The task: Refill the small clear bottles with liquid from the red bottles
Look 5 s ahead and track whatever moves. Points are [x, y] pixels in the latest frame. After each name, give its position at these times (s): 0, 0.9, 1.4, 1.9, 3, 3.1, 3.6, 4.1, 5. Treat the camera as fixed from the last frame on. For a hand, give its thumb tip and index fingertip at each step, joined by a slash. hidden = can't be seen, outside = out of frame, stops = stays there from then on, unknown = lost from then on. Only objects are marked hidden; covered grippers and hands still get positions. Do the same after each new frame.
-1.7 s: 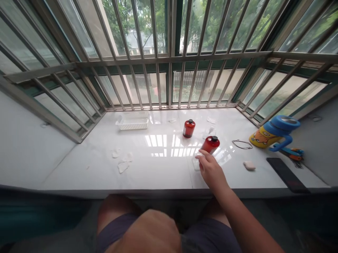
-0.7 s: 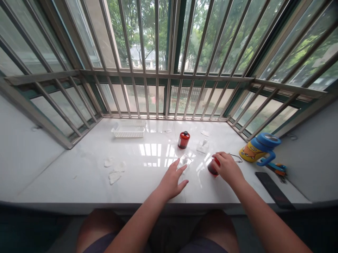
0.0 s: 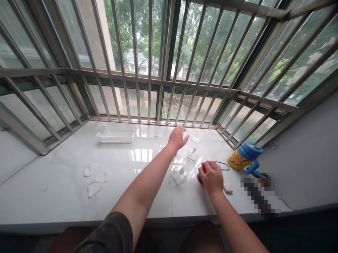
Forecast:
red bottle: hidden [122, 169] [121, 172] [123, 168] hidden hidden [126, 169] [134, 170] [135, 170]
red bottle: [203, 173] [188, 180] [188, 180] [188, 180] [203, 174] [199, 165] [199, 156] stops
small clear bottle: [193, 154] [193, 154] [187, 157] [149, 175] [148, 178] [148, 178] [148, 176] [163, 188] [170, 190]
white pump cap: [195, 150] [195, 150] [195, 150] [195, 150] [195, 150] [195, 150] [149, 170] [165, 182] [173, 183]
left hand: [187, 137]/[184, 133] [126, 152]/[124, 159] [122, 155]/[122, 160] [125, 153]/[124, 158] [125, 153]/[126, 157] [125, 153]/[126, 157] [127, 155]/[127, 155] [137, 160]/[136, 162] [138, 161]/[134, 159]
right hand: [203, 166]/[202, 165] [199, 155]/[200, 149] [182, 149]/[187, 146] [151, 178]/[147, 162] [202, 162]/[207, 158] [198, 158]/[203, 151] [145, 175]/[148, 163] [162, 183]/[163, 178] [169, 184]/[172, 184]

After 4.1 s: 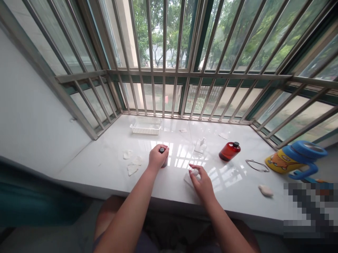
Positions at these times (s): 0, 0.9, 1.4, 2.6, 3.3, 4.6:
red bottle: [164, 158] [164, 159] [164, 159] [168, 165] stops
small clear bottle: [191, 178] [198, 180] [197, 182] stops
black bottle cap: [162, 150] [163, 149] [161, 150] [165, 156] stops
white pump cap: [194, 172] [202, 174] [200, 176] stops
left hand: [167, 149]/[167, 151] [168, 150]/[164, 148] [168, 149]/[164, 149] [172, 155]/[170, 156] stops
right hand: [192, 172]/[192, 168] [198, 175]/[201, 175] [198, 176]/[197, 174] [193, 180]/[198, 175] [192, 181]/[196, 173] [193, 182]/[196, 173]

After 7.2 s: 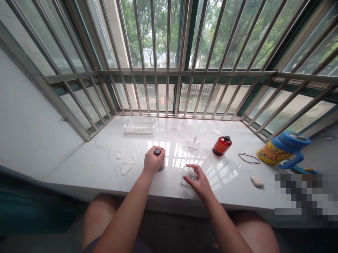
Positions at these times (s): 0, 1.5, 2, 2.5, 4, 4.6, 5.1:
black bottle cap: [157, 152] [158, 151] [157, 151] [158, 151] [137, 169] stops
left hand: [164, 151]/[162, 153] [163, 151]/[159, 150] [163, 149]/[162, 152] [163, 149]/[160, 147] [138, 171]/[139, 166] [173, 180]/[174, 181] [190, 177]/[191, 167]

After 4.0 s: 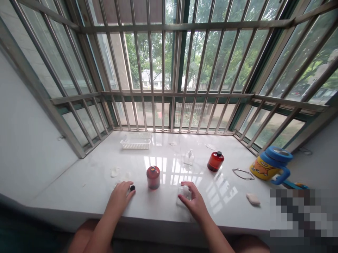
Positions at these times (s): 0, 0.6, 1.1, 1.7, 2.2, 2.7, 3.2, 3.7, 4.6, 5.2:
red bottle: [153, 178] [153, 178] [153, 178] [153, 178] [153, 178] [153, 178] [156, 176] [155, 189] [198, 221] [210, 199]
white pump cap: [185, 189] [185, 189] [185, 188] [188, 185] [152, 186] [122, 176] [125, 178] stops
left hand: [133, 190]/[134, 185] [168, 199]/[169, 200] [185, 195]/[186, 185] [189, 189]/[188, 184] [154, 188]/[154, 179] [120, 178]/[124, 171] [164, 174]/[159, 164] [163, 190]/[160, 177] [187, 217]/[182, 186] [191, 209]/[187, 187]
right hand: [180, 195]/[183, 186] [180, 194]/[183, 185] [180, 195]/[184, 183] [180, 194]/[186, 182] [180, 195]/[187, 184] [180, 195]/[186, 185] [180, 195]/[185, 184] [180, 195]/[186, 184] [185, 235]/[197, 207] [199, 201]/[213, 192]

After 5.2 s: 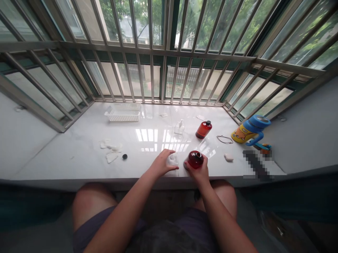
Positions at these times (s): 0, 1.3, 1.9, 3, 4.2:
red bottle: [195, 160] [183, 162] [183, 161] [184, 160] [186, 159]
small clear bottle: [172, 161] [168, 170] stops
left hand: [178, 168]/[176, 153] [175, 181]/[170, 155] stops
right hand: [186, 162]/[198, 155] [187, 163]/[180, 153] stops

